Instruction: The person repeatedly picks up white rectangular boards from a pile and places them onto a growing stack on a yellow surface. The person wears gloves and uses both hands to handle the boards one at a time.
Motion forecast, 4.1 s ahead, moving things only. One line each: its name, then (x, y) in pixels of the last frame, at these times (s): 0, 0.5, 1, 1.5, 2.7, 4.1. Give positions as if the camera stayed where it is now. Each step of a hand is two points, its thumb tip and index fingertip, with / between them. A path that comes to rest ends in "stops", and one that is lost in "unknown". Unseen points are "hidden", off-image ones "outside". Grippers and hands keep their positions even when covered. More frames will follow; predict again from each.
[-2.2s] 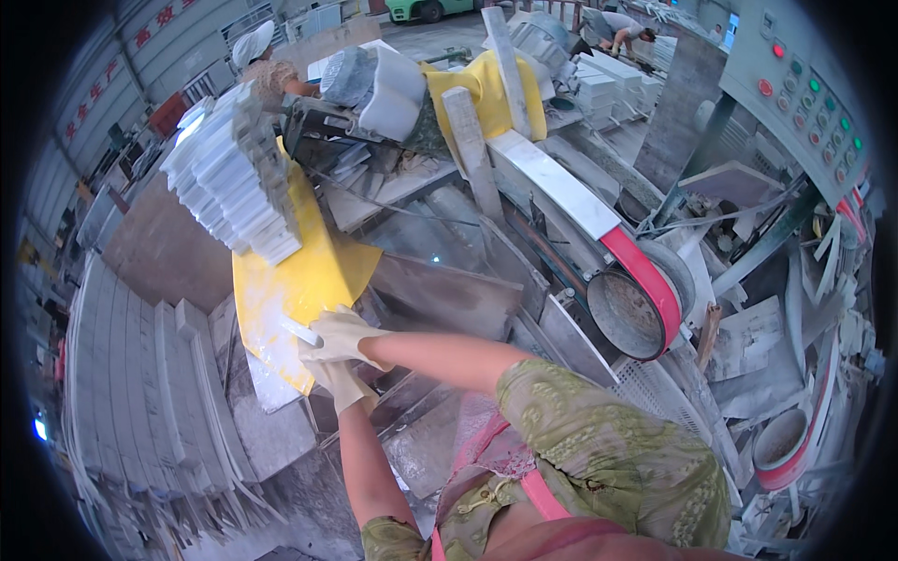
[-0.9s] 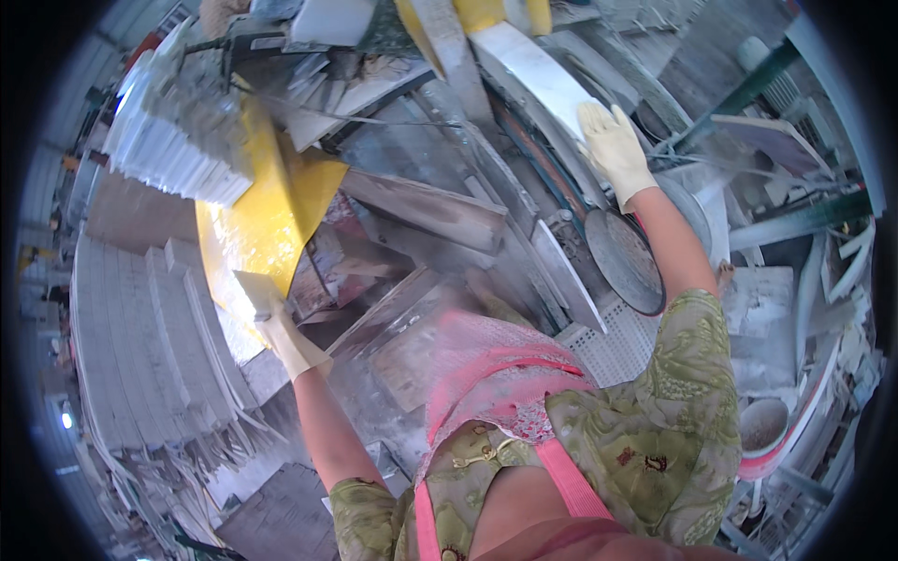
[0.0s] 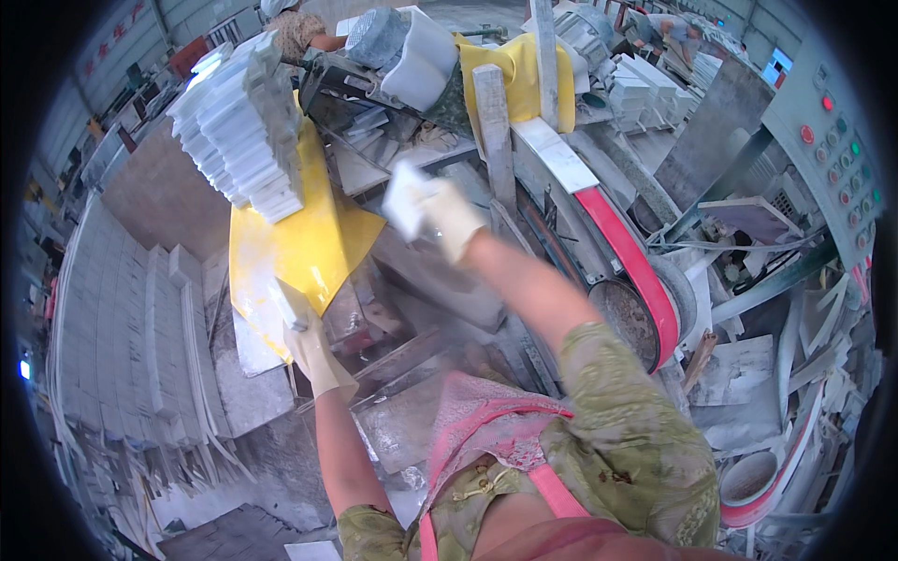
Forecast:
white square board: (408, 199) (297, 277) hidden hidden hidden hidden
left hand: (310, 310)/(299, 308) (334, 326)/(308, 303) (313, 300)/(297, 297) (304, 311)/(281, 318) (297, 308)/(279, 318) (295, 308)/(280, 321)
right hand: (411, 195)/(401, 202) (284, 291)/(304, 294) (302, 318)/(309, 296) (564, 250)/(571, 247) (567, 251)/(565, 252) (561, 252)/(560, 255)

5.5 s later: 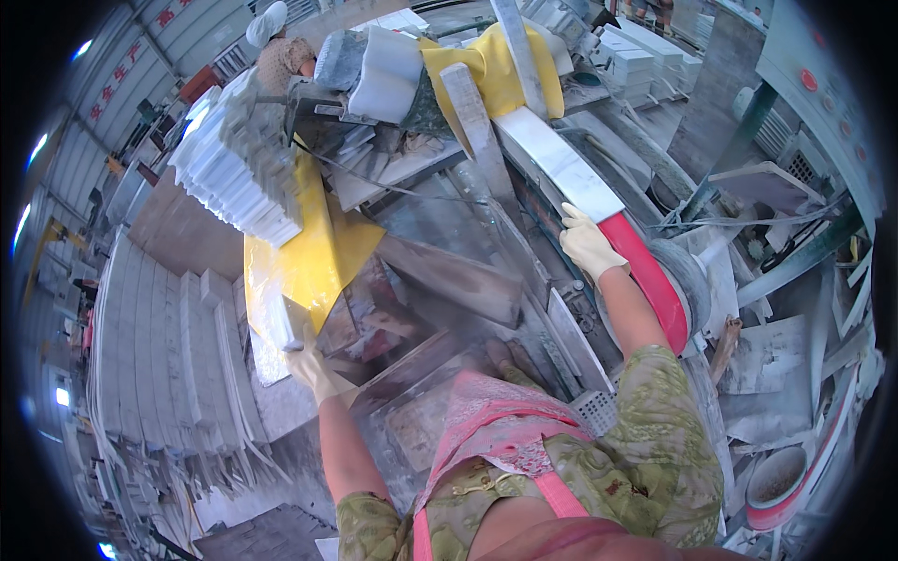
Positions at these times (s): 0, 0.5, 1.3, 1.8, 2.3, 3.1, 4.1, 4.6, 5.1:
bunch of white square boards: (289, 324) (290, 323) (293, 321) (296, 320) (296, 319) (292, 324) (303, 311) (292, 315) (290, 325)
white square board: (599, 205) (599, 205) (599, 205) (576, 212) (582, 213) (555, 182) (260, 337) hidden hidden
left hand: (306, 324)/(296, 336) (306, 324)/(298, 336) (309, 323)/(303, 337) (311, 322)/(307, 342) (312, 321)/(303, 337) (312, 321)/(302, 338) (328, 317)/(295, 324) (316, 320)/(290, 326) (318, 321)/(289, 340)
right hand: (570, 243)/(575, 246) (571, 245)/(574, 246) (570, 238)/(573, 244) (602, 215)/(590, 200) (608, 233)/(606, 193) (599, 206)/(586, 168) (305, 293)/(317, 298) (293, 331)/(293, 323) (532, 184)/(531, 172)

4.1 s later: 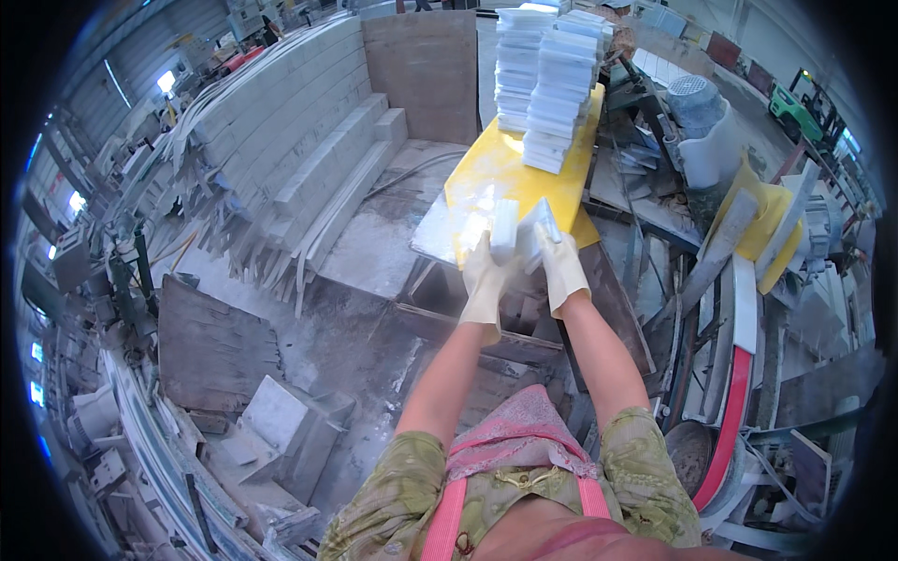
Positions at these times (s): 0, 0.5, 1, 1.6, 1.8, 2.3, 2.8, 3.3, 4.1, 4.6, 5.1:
bunch of white square boards: (504, 229) (503, 225) (483, 227) (474, 233) (475, 231) (467, 237) (475, 239) (475, 245) (505, 230) (508, 238) (500, 242)
white square board: (745, 334) (745, 334) (745, 334) (744, 324) (745, 315) (744, 305) (746, 301) (683, 239) (530, 223) hidden hidden
left hand: (522, 255)/(483, 230) (512, 247)/(480, 227) (510, 249)/(467, 235) (498, 251)/(454, 236) (500, 250)/(459, 235) (492, 255)/(445, 240) (499, 254)/(454, 241) (518, 262)/(477, 243) (512, 210)/(486, 223) (525, 212)/(487, 219) (514, 216)/(493, 214)
right hand: (543, 226)/(536, 236) (507, 241)/(502, 232) (722, 321)/(726, 312) (737, 344)/(746, 329) (739, 327)/(747, 314) (731, 328)/(741, 300) (747, 313)/(749, 308) (691, 243)/(682, 243) (510, 236)/(515, 227) (510, 264)/(524, 234) (509, 262)/(524, 232)

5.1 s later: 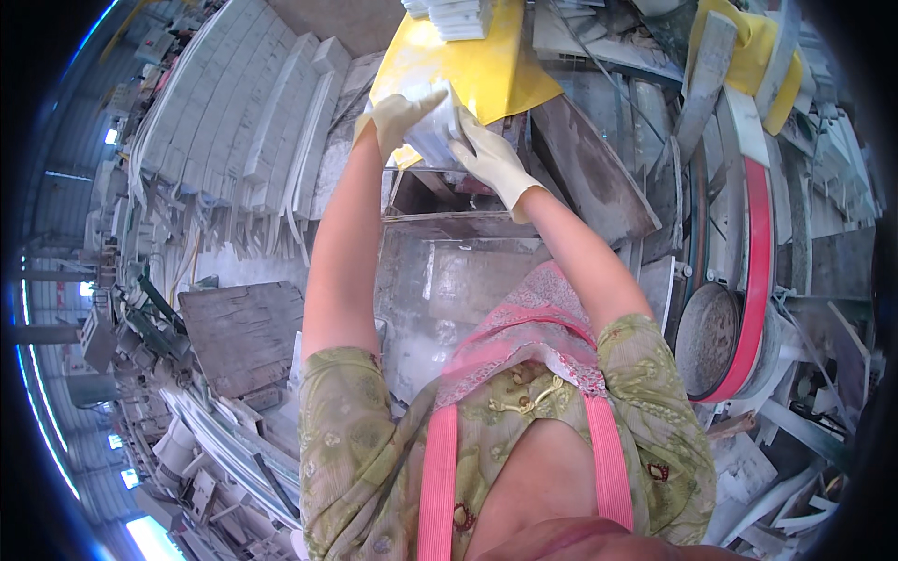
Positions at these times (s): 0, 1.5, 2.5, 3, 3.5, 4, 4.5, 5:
bunch of white square boards: (436, 128) (431, 138) (387, 72) (419, 26) (426, 35) (435, 42) (435, 33) (436, 33)
left hand: (438, 97)/(424, 102) (451, 110)/(431, 126) (364, 62)/(386, 72) (400, 8)/(417, 22) (408, 19)/(420, 32) (415, 28)/(413, 46) (438, 45)/(415, 10) (451, 42)/(427, 16)
right hand: (451, 145)/(461, 109) (450, 167)/(461, 121) (435, 93)/(439, 74) (446, 104)/(445, 78) stops

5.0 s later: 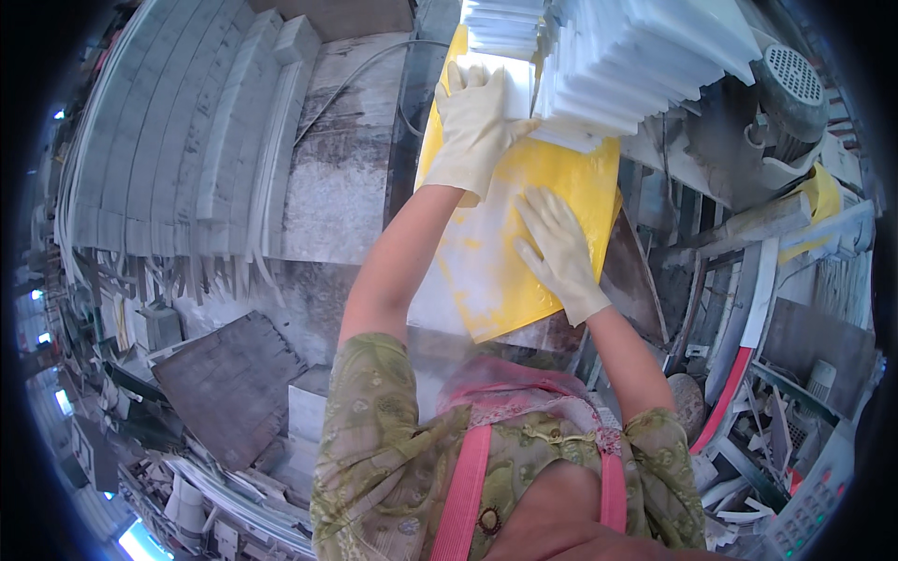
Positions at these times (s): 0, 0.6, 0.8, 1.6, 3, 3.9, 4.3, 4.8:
bunch of white square boards: (500, 93) (498, 101) (497, 101) (499, 106) (499, 106) (483, 101) (486, 100) (496, 109)
white square board: hidden (489, 93) (489, 92) (482, 98) (474, 103) (320, 237) (325, 237) (472, 80)
left hand: (528, 125)/(497, 69) (509, 123)/(494, 85) (510, 126)/(493, 88) (497, 136)/(494, 103) (445, 136)/(470, 96) (308, 252)/(319, 242) (309, 250)/(324, 244) (439, 105)/(460, 67)
right hand: (523, 239)/(525, 199) (522, 238)/(525, 200) (523, 238)/(526, 201) (522, 239)/(523, 202) (523, 238)/(526, 203) (485, 117)/(492, 85) (479, 125)/(477, 101) (533, 272)/(528, 238)

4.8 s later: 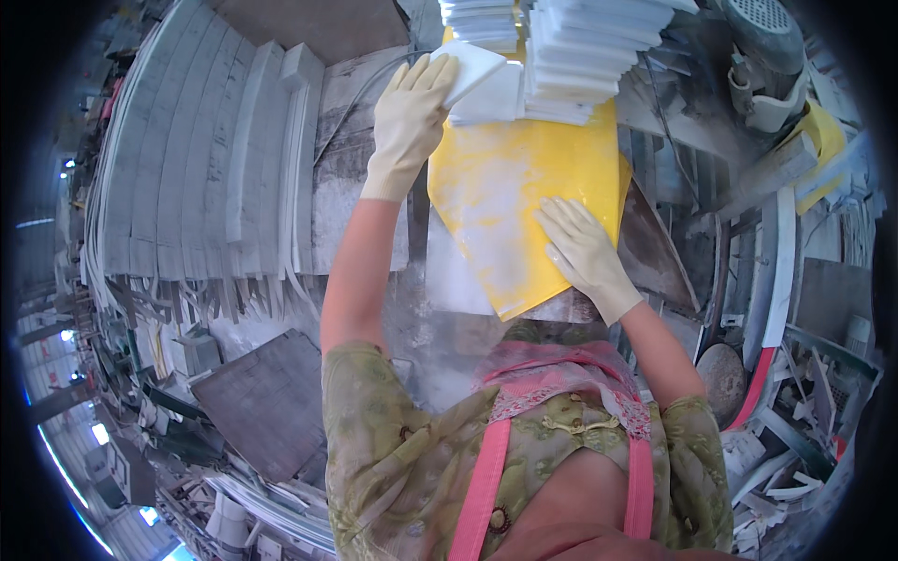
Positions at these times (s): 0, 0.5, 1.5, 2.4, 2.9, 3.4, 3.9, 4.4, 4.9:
bunch of white square boards: (491, 95) (491, 91) (483, 88) (472, 80) (456, 87) (475, 85) stops
left hand: (439, 100)/(451, 62) (480, 111)/(480, 74) (464, 80)/(445, 71) (446, 83)/(446, 87) (432, 72)/(421, 73) (467, 159)/(450, 145) (585, 213)/(574, 201) (569, 213)/(560, 202) (579, 216)/(573, 203)
right hand: (552, 246)/(542, 213) (549, 246)/(540, 213) (516, 124)/(518, 113) (472, 140)/(487, 102) (690, 275)/(696, 253) (745, 358)/(770, 336) (765, 341)/(780, 321) (757, 320)/(774, 295) (775, 295)/(775, 294)

